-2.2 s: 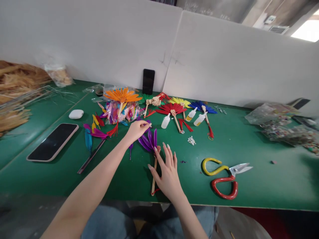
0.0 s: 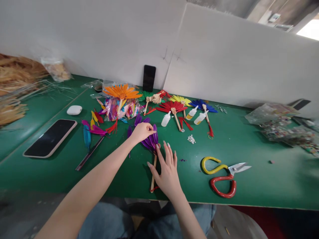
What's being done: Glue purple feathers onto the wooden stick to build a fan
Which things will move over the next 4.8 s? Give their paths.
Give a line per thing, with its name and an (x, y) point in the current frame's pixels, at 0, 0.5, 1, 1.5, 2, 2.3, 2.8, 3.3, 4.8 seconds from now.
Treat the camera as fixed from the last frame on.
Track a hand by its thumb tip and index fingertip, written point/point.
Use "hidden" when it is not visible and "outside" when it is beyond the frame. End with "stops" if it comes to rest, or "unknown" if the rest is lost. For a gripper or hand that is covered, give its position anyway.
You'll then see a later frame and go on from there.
left hand: (156, 132)/(153, 132) (141, 116)/(141, 120) (153, 129)/(149, 131) (157, 128)/(153, 128) (157, 130)/(154, 130) (157, 131)/(154, 131) (157, 131)/(154, 131) (152, 128)/(149, 131) (151, 129)/(148, 131)

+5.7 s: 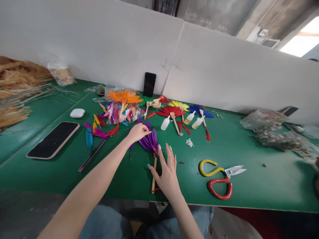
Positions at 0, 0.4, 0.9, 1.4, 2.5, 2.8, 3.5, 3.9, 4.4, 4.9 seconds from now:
purple feather: hidden hidden hidden (139, 124) (167, 140) (173, 138) (165, 137) stops
left hand: (151, 132)/(148, 134) (151, 132)/(148, 134) (150, 127)/(148, 131) (137, 121)/(134, 126) (171, 134)/(165, 137) (157, 139)/(157, 138) (154, 173)/(164, 162) (155, 174)/(164, 157) (155, 172)/(160, 147) (154, 174)/(161, 151)
right hand: (152, 165)/(159, 148) (152, 165)/(156, 150) (152, 165)/(158, 148) (152, 165)/(161, 148) (161, 147)/(162, 154) (167, 137)/(170, 144) (161, 139)/(162, 140) (161, 137)/(162, 137) (162, 137)/(163, 129) (162, 137)/(164, 129)

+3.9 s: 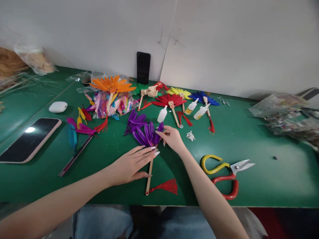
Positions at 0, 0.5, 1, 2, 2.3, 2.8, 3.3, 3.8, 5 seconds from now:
purple feather: (159, 132) (158, 132) (159, 131) (158, 133) (157, 134) (158, 140) (161, 146) stops
left hand: (148, 176)/(159, 156) (148, 174)/(154, 146) (148, 176)/(156, 150) (147, 171)/(155, 148) (147, 173)/(157, 151) (149, 184)/(162, 160) (151, 189)/(166, 172) (147, 134)/(147, 124) (132, 123)/(141, 153)
right hand: (156, 132)/(158, 131) (157, 132)/(160, 122) (157, 131)/(160, 122) (164, 126)/(164, 126) (156, 131)/(163, 125) (159, 132)/(163, 123) (160, 134)/(162, 124) (167, 125)/(172, 118) (161, 122)/(163, 115)

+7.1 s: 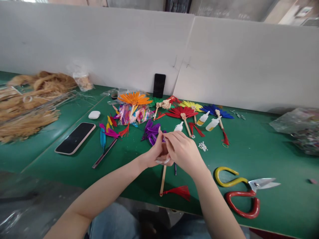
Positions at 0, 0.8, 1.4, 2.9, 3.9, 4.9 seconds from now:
small white glue bottle: (178, 127) (178, 127) (178, 127) (178, 127) (177, 128) (170, 143)
left hand: (160, 131)/(166, 157) (160, 130)/(168, 161) (161, 130)/(168, 159) (185, 146)/(180, 150) (202, 171)/(195, 171) (174, 132)/(168, 143)
right hand: (168, 139)/(163, 137) (171, 138)/(165, 135) (174, 136)/(167, 133) (209, 129)/(196, 129) (174, 135)/(177, 123) (178, 138)/(166, 130)

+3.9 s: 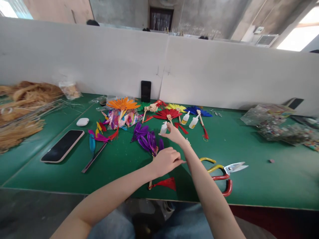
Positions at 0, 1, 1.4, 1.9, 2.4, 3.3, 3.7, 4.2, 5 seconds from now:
small white glue bottle: (163, 129) (156, 141) (157, 135) (158, 137) (158, 138) stops
left hand: (184, 162)/(179, 164) (158, 131)/(154, 141) (158, 132)/(157, 138) (159, 142)/(158, 137) (158, 143)/(154, 142) (159, 145)/(159, 141) (159, 145)/(161, 140) (158, 146)/(160, 142) (158, 145)/(157, 142)
right hand: (160, 135)/(162, 124) (162, 136)/(151, 130) (162, 131)/(160, 120) (154, 134)/(151, 132) (154, 137)/(159, 138) (153, 139)/(157, 141) stops

